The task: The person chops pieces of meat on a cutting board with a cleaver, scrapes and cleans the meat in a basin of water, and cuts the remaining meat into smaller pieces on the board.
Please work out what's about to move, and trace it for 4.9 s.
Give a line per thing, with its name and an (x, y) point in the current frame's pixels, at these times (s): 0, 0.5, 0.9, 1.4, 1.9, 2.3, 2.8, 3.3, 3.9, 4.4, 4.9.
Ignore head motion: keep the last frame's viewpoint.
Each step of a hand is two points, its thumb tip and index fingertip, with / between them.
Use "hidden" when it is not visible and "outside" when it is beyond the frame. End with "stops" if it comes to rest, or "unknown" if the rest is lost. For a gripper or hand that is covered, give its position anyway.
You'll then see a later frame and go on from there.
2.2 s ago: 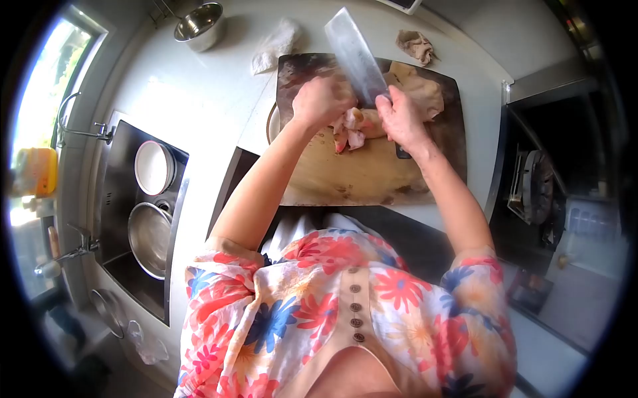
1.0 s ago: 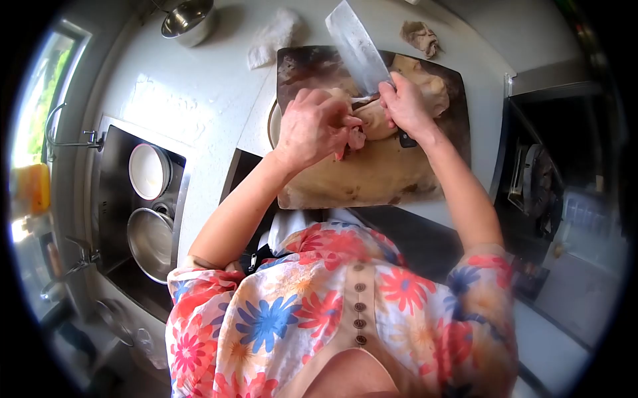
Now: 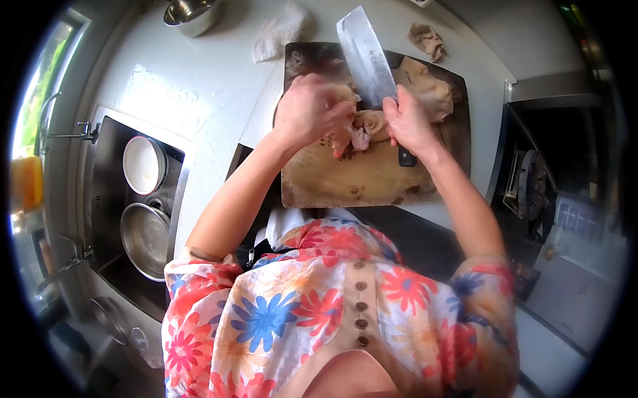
steel cleaver with black handle: (370, 65) (353, 56) (349, 64) (349, 62) (354, 86) (336, 84) (339, 89) (338, 94) (334, 93) (340, 97) (332, 93)
bony pink piece of meat: (345, 129) (346, 132) (345, 130) (340, 135) (340, 143) (340, 148) (343, 150) (337, 157) (327, 137) stops
left hand: (342, 113)/(335, 95) (343, 116)/(340, 99) (332, 113)/(330, 96) (319, 120)/(310, 105) (323, 126)/(324, 111) (327, 130)/(325, 118) (328, 133)/(319, 125) (316, 151)/(311, 141) (340, 167)/(347, 154) (323, 156)/(343, 140) (320, 158)/(338, 151)
right hand: (385, 100)/(388, 107) (370, 93)/(376, 97) (373, 104)/(381, 107) (369, 100)/(377, 104) (371, 126)/(377, 135) (359, 126)/(366, 129) (359, 136)/(367, 138) (367, 140)/(375, 142) (370, 127)/(380, 128) (369, 136)/(377, 137) (359, 136)/(368, 136)

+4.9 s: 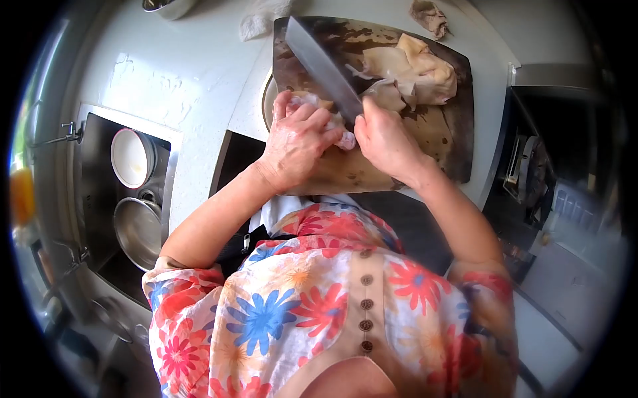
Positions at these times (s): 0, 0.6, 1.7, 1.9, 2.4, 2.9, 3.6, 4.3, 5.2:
steel cleaver with black handle: (327, 73) (378, 139) (342, 92) (313, 105) (337, 91) (335, 91) (305, 82) (332, 94) (401, 83)
bony pink piece of meat: (327, 119) (309, 114) (313, 132) (312, 137) (320, 132) (313, 127) (310, 128) (314, 131) (296, 65)
left hand: (315, 144)/(335, 136) (305, 128)/(324, 132) (297, 129)/(283, 119) (302, 133)/(285, 121) (308, 132)/(302, 112) (285, 139)/(298, 123) (318, 136)/(309, 119) (317, 146)/(311, 124) (319, 90)/(335, 79)
right hand: (358, 121)/(368, 121) (409, 180)/(418, 182) (378, 149)/(387, 150) (362, 147)/(371, 146) (381, 134)/(395, 136) (379, 137)/(392, 139) (344, 127)/(352, 125) (365, 139)/(375, 141) (415, 137)/(410, 138)

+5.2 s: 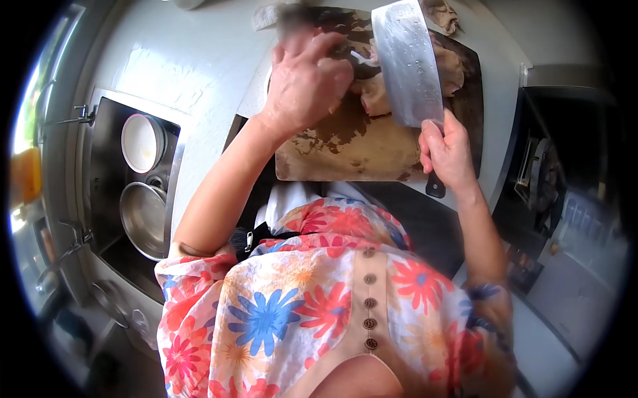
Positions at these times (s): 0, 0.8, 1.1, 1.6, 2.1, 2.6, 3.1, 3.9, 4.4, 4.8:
steel cleaver with black handle: (409, 68) (430, 89) (440, 90) (269, 119) (115, 221) (125, 226) (136, 225) (131, 225) stops
small pale skin-on piece of meat: (377, 96) (377, 96) (386, 103) (222, 211) (142, 229) (153, 227) (160, 231) (154, 233) stops
left hand: (327, 72)/(343, 61) (352, 84)/(353, 73) (374, 100)/(373, 93) (220, 191)/(224, 188) (142, 227)/(139, 223) (158, 224)/(156, 220) (167, 234)/(168, 226) (152, 224)/(156, 222) (148, 226)/(154, 224) (147, 226)/(151, 223)
right hand: (423, 123)/(419, 123) (440, 142)/(434, 144) (450, 144)/(444, 146) (323, 165)/(317, 163) (140, 226)/(143, 226) (138, 219)/(142, 218) (147, 219)/(151, 218) (143, 219)/(146, 218) stops

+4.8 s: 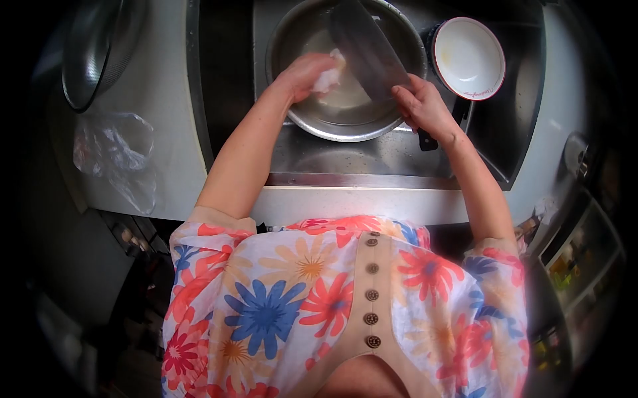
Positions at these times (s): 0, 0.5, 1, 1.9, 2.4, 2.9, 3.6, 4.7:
steel cleaver with black handle: (370, 52) (373, 55) (371, 55) (374, 66) (366, 83) (366, 83) (366, 83) (358, 63)
small pale skin-on piece of meat: (329, 74) (325, 69) (322, 70) (335, 60) (355, 67) (356, 66) (358, 77) (319, 58)
left hand: (338, 62)/(343, 68) (330, 55)/(336, 62) (327, 55)/(333, 62) (341, 56)/(348, 56) (361, 65)/(366, 70) (355, 74)/(363, 64) (365, 73)/(366, 64) (326, 63)/(323, 55)
right hand: (395, 87)/(390, 88) (396, 89)/(392, 92) (395, 88)/(395, 95) (398, 91)/(405, 89) (376, 69)/(376, 62) (388, 64)/(392, 64) (368, 70)/(370, 66) (388, 99)/(394, 99)

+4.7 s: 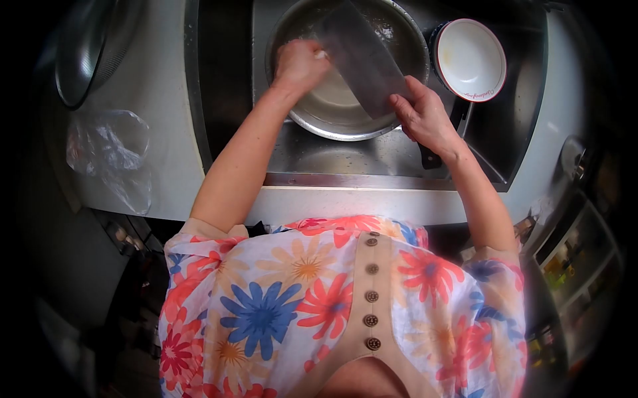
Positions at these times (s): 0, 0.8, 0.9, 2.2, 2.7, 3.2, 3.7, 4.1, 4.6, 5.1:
steel cleaver with black handle: (363, 62) (375, 57) (371, 57) (366, 66) (368, 64) (378, 62) (370, 64) (386, 56) (384, 60) (395, 59)
small pale skin-on piece of meat: (321, 55) (327, 48) (326, 50) (324, 60) (327, 59) (324, 53) (338, 73) (351, 85) (340, 65) (371, 54)
left hand: (328, 61)/(325, 53) (319, 48)/(323, 44) (320, 49)/(324, 45) (332, 69)/(329, 61) (331, 68)/(329, 59) (329, 63)/(325, 49) (337, 74)/(337, 62) (354, 86)/(349, 74) (338, 56)/(347, 65) (336, 57)/(353, 61)
right hand: (391, 99)/(397, 99) (402, 94)/(411, 99) (397, 96)/(404, 104) (396, 99)/(406, 101) (397, 97)/(407, 98) (404, 93)/(413, 94) (398, 97)/(405, 97) (409, 89)/(417, 91) (404, 95)/(411, 98) (412, 90)/(417, 93)

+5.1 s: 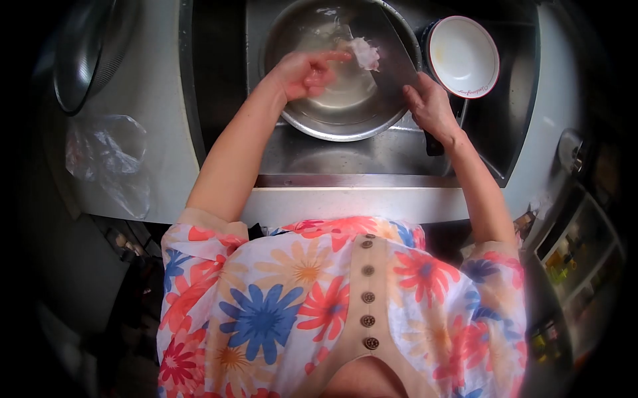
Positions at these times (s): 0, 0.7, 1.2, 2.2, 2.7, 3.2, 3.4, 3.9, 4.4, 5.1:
steel cleaver with black handle: (386, 58) (389, 54) (368, 56) (368, 54) (371, 51) (374, 54) (375, 63) (372, 55) (367, 57) (363, 58)
small pale skin-on piece of meat: (363, 54) (335, 43) (333, 58) (333, 57) (337, 52) (333, 60) (325, 64) (328, 48) (327, 53) (325, 60)
left hand: (328, 59)/(345, 62) (338, 60)/(325, 51) (342, 61)/(342, 54) (328, 61)/(333, 57) (329, 57)/(334, 50) (328, 66)/(331, 61) (324, 72)/(317, 62) (335, 53)/(337, 50) (334, 66)/(333, 60) (329, 71)/(329, 66)

